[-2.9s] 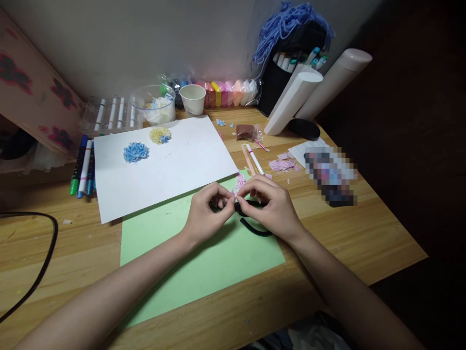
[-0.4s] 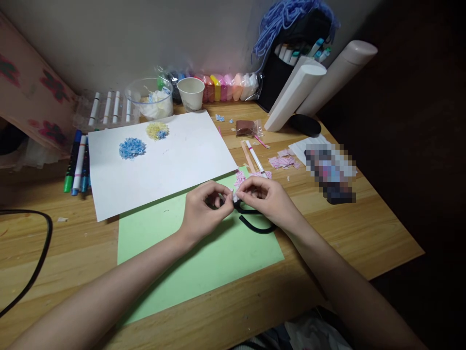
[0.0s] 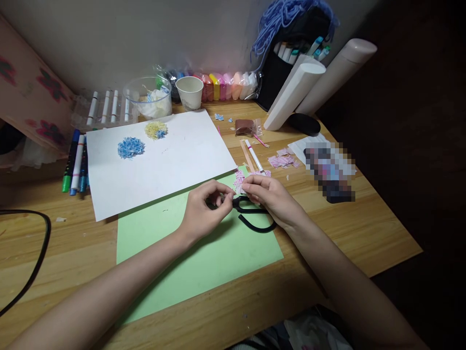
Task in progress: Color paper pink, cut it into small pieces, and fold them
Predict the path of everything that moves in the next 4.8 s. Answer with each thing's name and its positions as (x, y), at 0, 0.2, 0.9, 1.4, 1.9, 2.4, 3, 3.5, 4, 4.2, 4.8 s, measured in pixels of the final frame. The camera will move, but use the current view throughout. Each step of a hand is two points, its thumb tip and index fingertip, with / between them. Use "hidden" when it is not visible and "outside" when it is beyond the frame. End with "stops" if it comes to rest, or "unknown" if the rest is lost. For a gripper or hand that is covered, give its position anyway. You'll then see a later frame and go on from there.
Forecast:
right hand: (240, 185)/(244, 191) (240, 186)/(243, 191) (241, 192)/(239, 193) (241, 192)/(237, 196) (240, 193)/(238, 197) stops

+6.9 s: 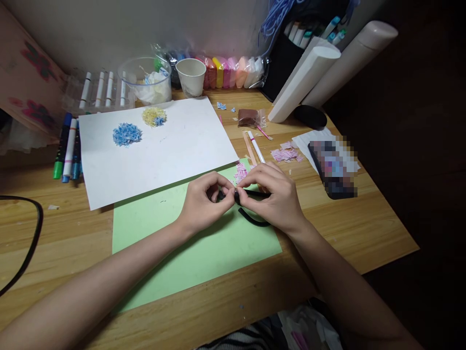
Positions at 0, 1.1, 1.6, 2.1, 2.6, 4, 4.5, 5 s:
left hand: (232, 192)/(232, 194) (226, 175)/(227, 183) (233, 181)/(235, 183) (239, 186)/(239, 191) (239, 187)/(239, 194) (236, 189)/(235, 194) (229, 185)/(227, 190) (228, 185)/(227, 190)
right hand: (241, 186)/(240, 190) (279, 164)/(276, 161) (264, 162)/(260, 166) (238, 183)/(241, 185) (239, 185)/(240, 187) (237, 188)/(241, 188) (235, 188)/(237, 188) (242, 180)/(243, 184)

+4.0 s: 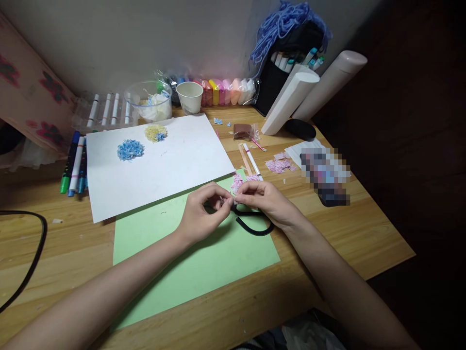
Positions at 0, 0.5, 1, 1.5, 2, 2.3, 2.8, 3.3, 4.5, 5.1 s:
left hand: (233, 200)/(232, 204) (226, 196)/(224, 201) (226, 196)/(224, 200) (222, 194)/(222, 198) (224, 195)/(224, 200) (227, 197)/(226, 202) (228, 194)/(227, 200) (228, 195)/(227, 199) (233, 198)/(233, 197) (232, 199)/(230, 200)
right hand: (233, 199)/(238, 199) (231, 199)/(233, 199) (238, 191)/(239, 195) (252, 177)/(253, 181) (282, 160)/(277, 159) (231, 200)/(228, 193) (280, 159)/(274, 156) (258, 176)/(256, 180) (235, 194)/(237, 198) (233, 196)/(236, 200)

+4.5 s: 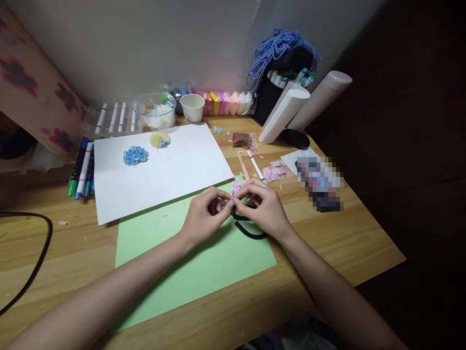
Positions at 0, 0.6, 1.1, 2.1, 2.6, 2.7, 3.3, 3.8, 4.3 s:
left hand: (233, 202)/(232, 202) (232, 203)/(230, 204) (225, 199)/(224, 204) (220, 191)/(219, 197) (229, 197)/(235, 198) (230, 199)/(237, 202) (225, 200)/(227, 196) (228, 198)/(229, 202) (228, 196)/(226, 201)
right hand: (234, 199)/(236, 202) (233, 201)/(236, 204) (238, 198)/(243, 202) (236, 196)/(237, 196) (265, 172)/(267, 175) (274, 170)/(277, 169) (236, 203)/(237, 201) (233, 199)/(235, 202) (235, 197)/(237, 200)

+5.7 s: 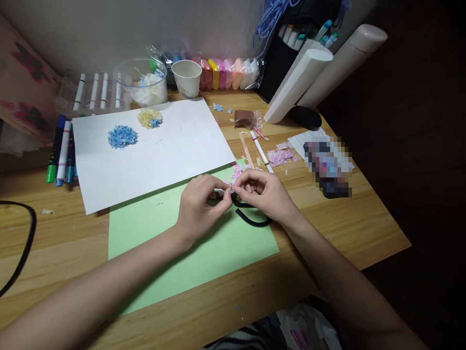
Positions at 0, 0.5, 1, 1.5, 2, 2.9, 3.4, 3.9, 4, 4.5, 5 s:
left hand: (229, 190)/(230, 192) (230, 190)/(231, 193) (229, 190)/(229, 193) (229, 190)/(230, 194) (229, 191)/(231, 193) (228, 191)/(228, 193) (217, 179)/(218, 184) (229, 186)/(230, 186) (229, 186)/(229, 189) (232, 187)/(234, 191) (234, 192)/(234, 192)

